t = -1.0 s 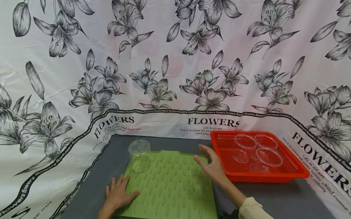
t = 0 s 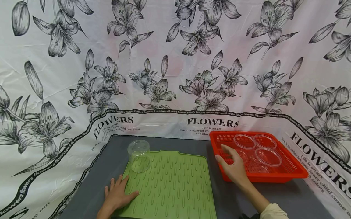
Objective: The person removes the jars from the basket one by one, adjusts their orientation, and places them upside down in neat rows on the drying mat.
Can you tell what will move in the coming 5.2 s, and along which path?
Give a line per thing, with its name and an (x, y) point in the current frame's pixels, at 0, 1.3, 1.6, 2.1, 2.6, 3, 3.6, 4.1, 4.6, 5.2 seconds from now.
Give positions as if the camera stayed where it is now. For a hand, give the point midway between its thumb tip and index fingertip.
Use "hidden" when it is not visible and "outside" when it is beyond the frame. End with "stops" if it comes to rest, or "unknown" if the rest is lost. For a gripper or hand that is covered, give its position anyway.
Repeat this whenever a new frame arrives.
clear plastic jar: (264, 163) (264, 163) (264, 163) (264, 163) (264, 163) (264, 163) (264, 162) (264, 159) (264, 157) (264, 156)
right hand: (220, 149) (258, 149) (264, 150) (271, 151) (272, 154) (272, 157) (272, 156) (272, 153) (272, 151) (273, 148)

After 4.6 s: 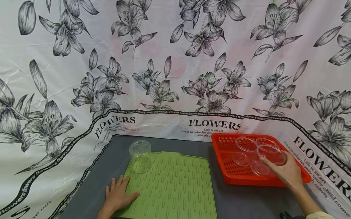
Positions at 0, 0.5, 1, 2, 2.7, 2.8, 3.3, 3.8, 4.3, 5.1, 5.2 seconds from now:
clear plastic jar: (267, 161) (266, 159) (266, 157) (263, 155) (256, 155) (255, 155) (250, 158) (244, 158) (238, 160) (228, 164) (226, 164)
right hand: (275, 154) (275, 152) (275, 150) (271, 147) (263, 147) (262, 148) (258, 150) (251, 150) (246, 151) (233, 155) (232, 156)

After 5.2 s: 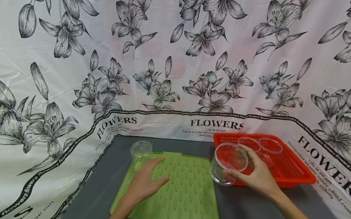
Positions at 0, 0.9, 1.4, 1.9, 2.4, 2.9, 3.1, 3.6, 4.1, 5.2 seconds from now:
clear plastic jar: (227, 165) (219, 168) (213, 171) (205, 171) (202, 170) (200, 169) (200, 170) (196, 168) stops
left hand: (170, 167) (187, 164) (192, 163) (198, 162) (200, 162) (200, 162) (200, 162) (194, 160) (192, 160) (190, 159)
right hand: (234, 157) (224, 160) (217, 163) (210, 163) (206, 162) (203, 161) (204, 161) (207, 164) (206, 168) (204, 170)

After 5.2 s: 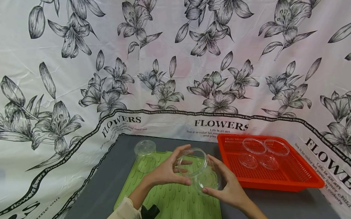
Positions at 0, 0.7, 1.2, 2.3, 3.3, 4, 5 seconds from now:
left hand: (193, 160) (198, 160) (203, 166) (197, 163) (187, 157) stops

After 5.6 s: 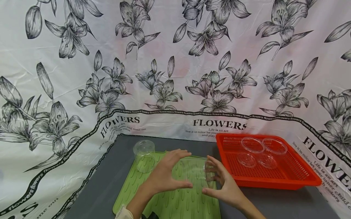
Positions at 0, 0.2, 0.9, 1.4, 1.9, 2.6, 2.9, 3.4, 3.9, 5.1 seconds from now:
clear plastic jar: (194, 172) (194, 173) (194, 177) (193, 177) (193, 174) (194, 176) (194, 176) (192, 175) (192, 174) (188, 169)
left hand: (195, 168) (197, 172) (198, 175) (195, 175) (193, 172) (193, 173) (192, 174) (188, 172) (163, 160) (133, 166)
right hand: (208, 170) (207, 171) (204, 173) (204, 174) (206, 172) (203, 171) (202, 170) (200, 169) (201, 167) (196, 163)

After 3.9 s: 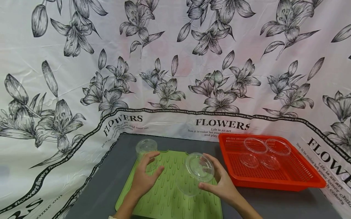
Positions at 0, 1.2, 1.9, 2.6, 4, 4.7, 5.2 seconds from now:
clear plastic jar: (195, 174) (190, 169) (187, 165) (181, 160) (175, 157) stops
left hand: (165, 159) (135, 164) (135, 168) (134, 169) unknown
right hand: (204, 167) (198, 162) (195, 157) (188, 153) (181, 149) stops

